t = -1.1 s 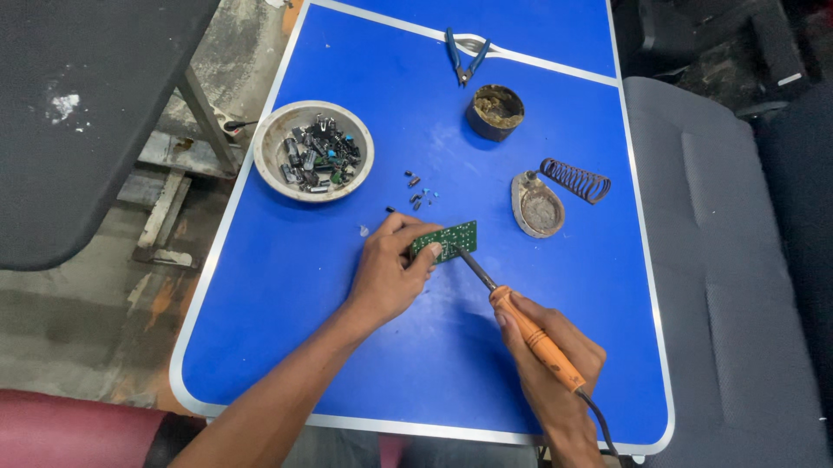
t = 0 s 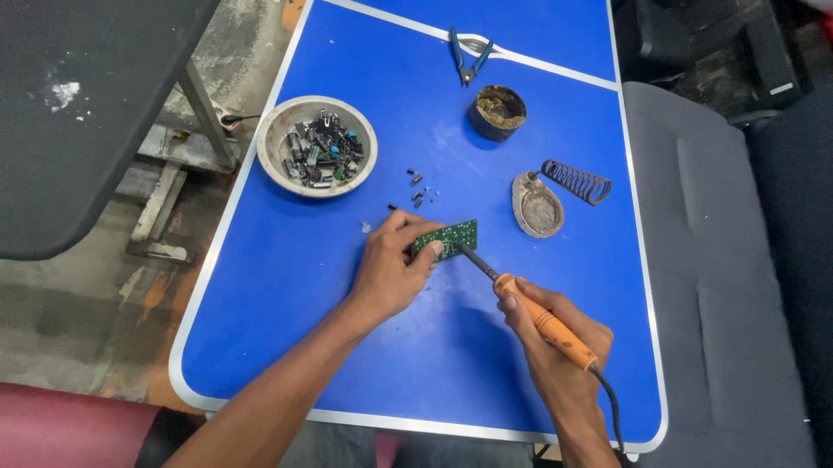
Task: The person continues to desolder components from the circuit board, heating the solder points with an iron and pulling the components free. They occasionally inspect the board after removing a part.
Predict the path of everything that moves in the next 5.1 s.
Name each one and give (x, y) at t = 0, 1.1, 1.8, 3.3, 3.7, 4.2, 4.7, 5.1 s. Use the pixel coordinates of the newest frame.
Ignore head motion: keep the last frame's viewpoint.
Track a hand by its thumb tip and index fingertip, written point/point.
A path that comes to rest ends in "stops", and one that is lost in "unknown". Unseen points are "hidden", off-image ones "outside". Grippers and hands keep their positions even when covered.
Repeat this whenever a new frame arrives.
right hand: (511, 297)/(517, 284) (513, 296)/(518, 284) (520, 279)/(521, 278) (513, 299)/(521, 281) (511, 305)/(515, 283) (517, 307)/(522, 289) stops

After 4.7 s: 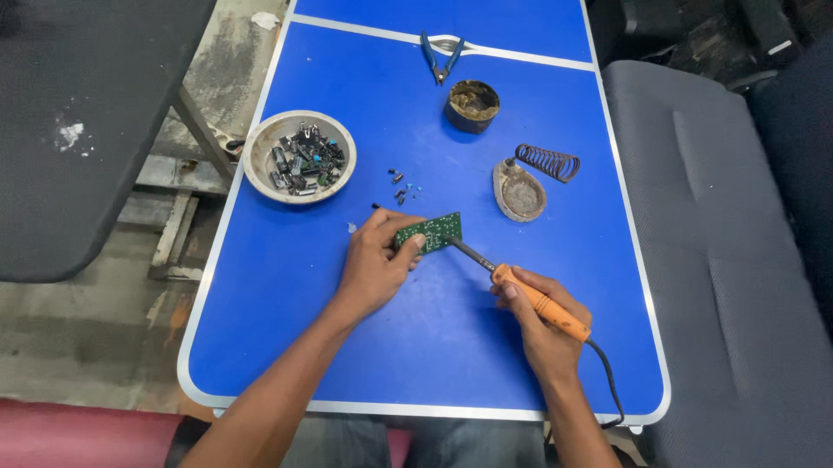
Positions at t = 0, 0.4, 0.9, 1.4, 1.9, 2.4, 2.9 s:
orange-handled soldering iron: (519, 289) (516, 288) (508, 294) (502, 295) (522, 291) (663, 249) (606, 191)
right hand: (503, 286)/(513, 267) (499, 285)/(510, 266) (494, 286)/(502, 274) (484, 293)/(492, 275) (512, 280)/(516, 273) (655, 233)/(659, 231) (588, 180)/(601, 173)

